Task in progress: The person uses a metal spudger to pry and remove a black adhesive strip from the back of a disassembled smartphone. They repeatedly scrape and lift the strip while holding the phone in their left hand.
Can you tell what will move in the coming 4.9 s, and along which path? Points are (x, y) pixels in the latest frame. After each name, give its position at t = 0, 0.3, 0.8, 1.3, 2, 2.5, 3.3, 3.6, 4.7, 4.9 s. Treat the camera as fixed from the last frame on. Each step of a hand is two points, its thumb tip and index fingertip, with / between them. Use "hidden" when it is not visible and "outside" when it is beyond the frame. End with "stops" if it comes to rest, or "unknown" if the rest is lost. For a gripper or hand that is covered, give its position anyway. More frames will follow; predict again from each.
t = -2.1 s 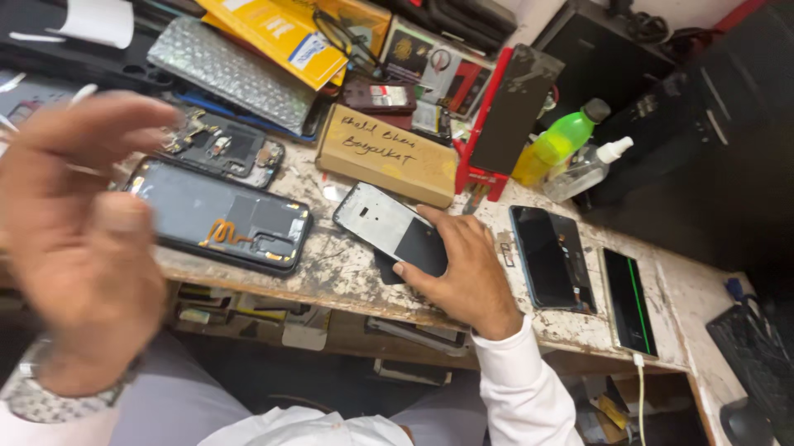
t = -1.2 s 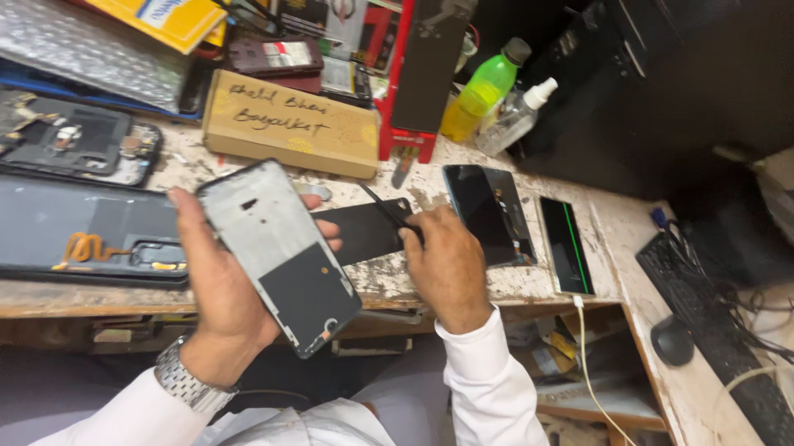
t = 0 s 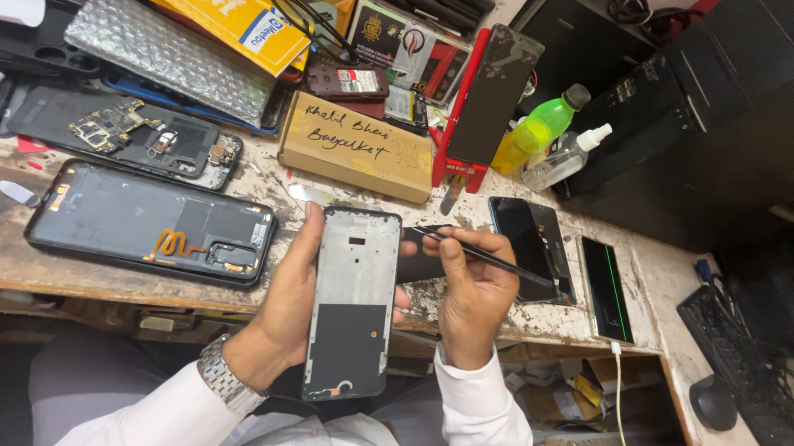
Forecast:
silver and black smartphone frame: (352, 304) (354, 306) (361, 308) (353, 310) (343, 318) (330, 318) (334, 310) (336, 316) (328, 341) (326, 344)
dark metal tweezers (spudger): (484, 256) (480, 263) (489, 272) (463, 279) (459, 274) (411, 272) (434, 256) (409, 242) (402, 258) (401, 259)
left hand: (304, 206)/(395, 229) (303, 209)/(402, 235) (309, 214)/(388, 206) (315, 215)/(393, 215) (309, 216)/(389, 225) (313, 214)/(389, 260) (315, 207)/(390, 256) (320, 214)/(390, 253) (312, 231)/(390, 271) (309, 237)/(386, 269)
right hand: (447, 243)/(458, 235) (441, 252)/(451, 243) (456, 257)/(467, 250) (417, 254)/(430, 247) (419, 254)/(427, 249) (369, 246)/(382, 244) (394, 239)/(404, 233) (377, 225)/(373, 208) (350, 246)/(362, 233) (353, 252)/(367, 238)

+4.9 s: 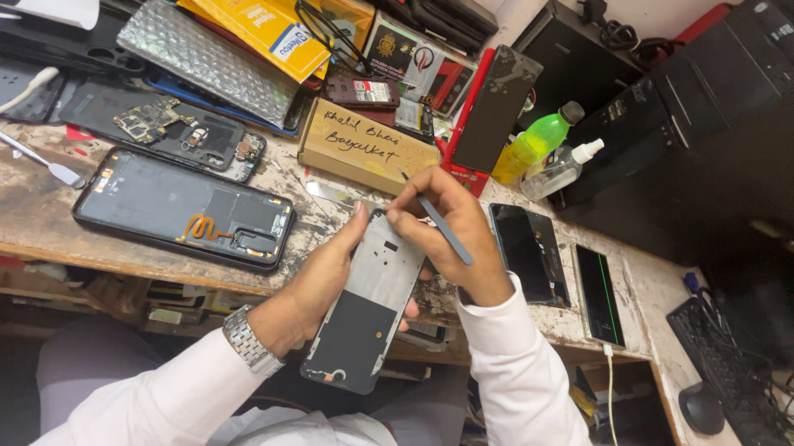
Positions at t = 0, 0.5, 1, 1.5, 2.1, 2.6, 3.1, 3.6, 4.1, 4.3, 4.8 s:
silver and black smartphone frame: (366, 300) (364, 301) (361, 302) (363, 304) (358, 305) (359, 313) (363, 317) (363, 314) (361, 320) (365, 320) (367, 286)
dark metal tweezers (spudger): (438, 219) (428, 222) (408, 239) (424, 220) (426, 220) (428, 231) (429, 244) (410, 255) (406, 266) (434, 270) (468, 292)
left hand: (355, 204)/(417, 238) (357, 206)/(417, 243) (356, 205)/(409, 248) (353, 202)/(420, 243) (351, 199)/(421, 243) (351, 203)/(424, 255) (358, 204)/(433, 263) (351, 204)/(428, 261) (345, 208)/(425, 244) (350, 205)/(433, 266) (379, 313)/(375, 259)
right hand: (395, 215)/(407, 205) (385, 220)/(389, 202) (397, 223)/(390, 209) (385, 220)/(398, 204) (374, 225)/(392, 203) (375, 242)/(392, 214) (374, 255)/(390, 227) (362, 277)/(387, 231) (365, 277)/(386, 238) (379, 263)/(398, 238) (430, 262)/(452, 260)

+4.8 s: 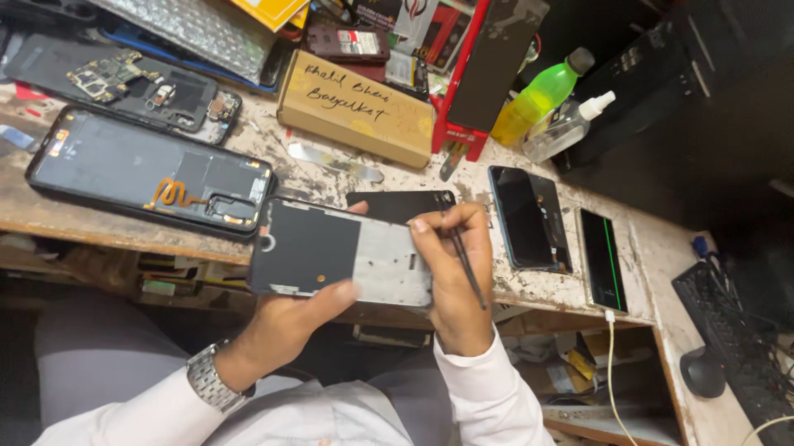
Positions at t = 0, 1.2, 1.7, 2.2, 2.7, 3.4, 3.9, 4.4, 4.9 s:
silver and black smartphone frame: (350, 253) (310, 270) (305, 270) (304, 272) (308, 265) (335, 261) (337, 256) stops
dark metal tweezers (spudger): (463, 258) (414, 263) (388, 272) (422, 269) (453, 267) (475, 305) (464, 296) (463, 290) (465, 287)
left hand: (360, 282)/(357, 223) (315, 277)/(323, 262) (312, 279)/(321, 268) (309, 286)/(321, 276) (313, 272)/(324, 264) (345, 265)/(347, 233) (346, 264)/(346, 230) (347, 262)/(348, 243) (351, 262)/(351, 250)
right hand: (420, 226)/(445, 223) (359, 252)/(377, 240) (336, 254)/(360, 237) (323, 272)/(325, 263) (428, 235)/(427, 225) (445, 286)/(449, 280) (436, 276)/(442, 269) (437, 270)/(442, 266) (436, 267)/(440, 261)

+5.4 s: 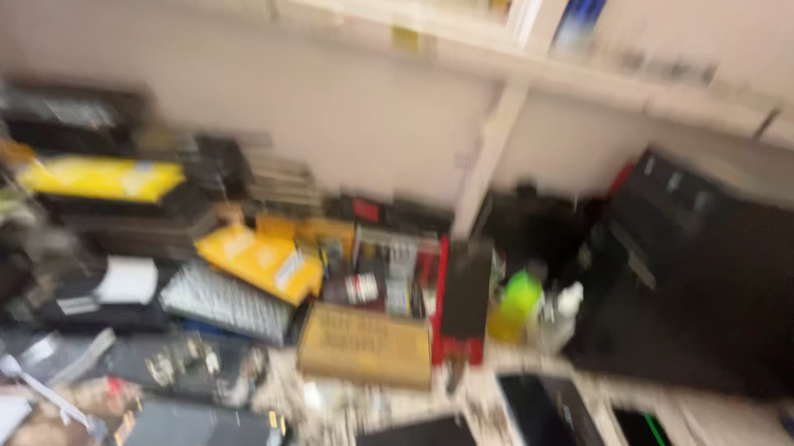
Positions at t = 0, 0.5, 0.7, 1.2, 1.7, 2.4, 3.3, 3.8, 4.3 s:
right hand: (430, 433)/(432, 425) outside outside outside outside outside outside outside outside

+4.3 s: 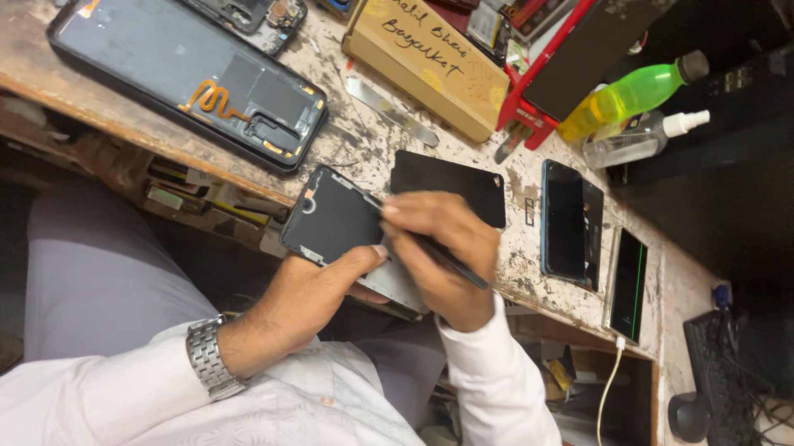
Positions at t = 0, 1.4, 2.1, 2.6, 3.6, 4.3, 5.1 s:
silver and black smartphone frame: (357, 240) (405, 277) (402, 297) (385, 295) (383, 291) (376, 288) (361, 312)
dark metal tweezers (spudger): (433, 248) (545, 262) (580, 284) (409, 266) (439, 236) (442, 230) (442, 198)
left hand: (374, 251)/(384, 227) (413, 302)/(442, 242) (399, 293)/(429, 253) (383, 301)/(390, 288) (383, 292)/(390, 284) (376, 291)/(389, 268) (364, 255)/(397, 239)
right hand: (394, 231)/(395, 217) (530, 247)/(516, 246) (565, 261)/(526, 262) (422, 269)/(427, 264) (413, 253)/(410, 245) (412, 264)/(405, 238) (418, 221)/(405, 206)

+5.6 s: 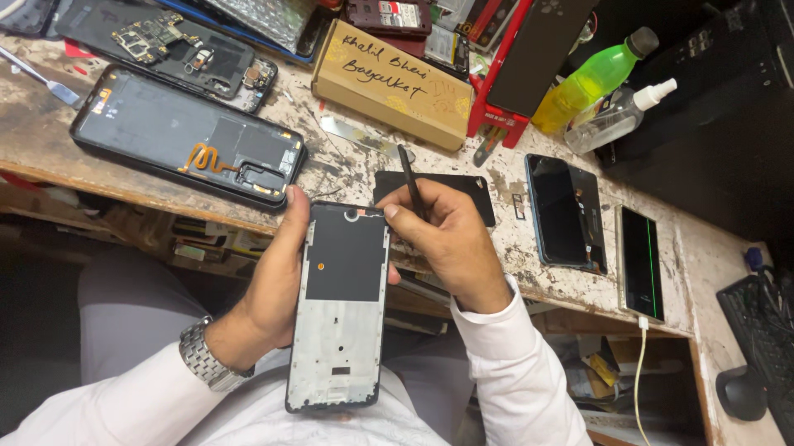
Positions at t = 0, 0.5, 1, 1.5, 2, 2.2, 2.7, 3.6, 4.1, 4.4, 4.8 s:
silver and black smartphone frame: (340, 306) (336, 305) (334, 313) (332, 310) (332, 315) (332, 316) (327, 311) (330, 310) (327, 311) (324, 313) (314, 316)
dark metal tweezers (spudger): (412, 186) (410, 196) (398, 200) (402, 202) (399, 206) (374, 202) (365, 189) (335, 220) (383, 191) (444, 166) (325, 216)
left hand: (292, 189)/(379, 229) (297, 186)/(383, 232) (308, 196)/(380, 248) (312, 194)/(379, 247) (316, 199)/(380, 258) (317, 198)/(382, 259) (312, 192)/(378, 252) (311, 197)/(385, 240) (314, 191)/(383, 247) (313, 193)/(385, 252) (301, 194)/(370, 249)
right hand: (390, 212)/(382, 211) (393, 217)/(380, 216) (373, 222)/(378, 229) (377, 222)/(377, 227) (373, 226)/(374, 225) (365, 228)/(354, 218) (351, 218)/(345, 214) (342, 220)/(332, 202) (386, 182)/(392, 178) (404, 157)/(410, 161) (337, 225)/(327, 205)

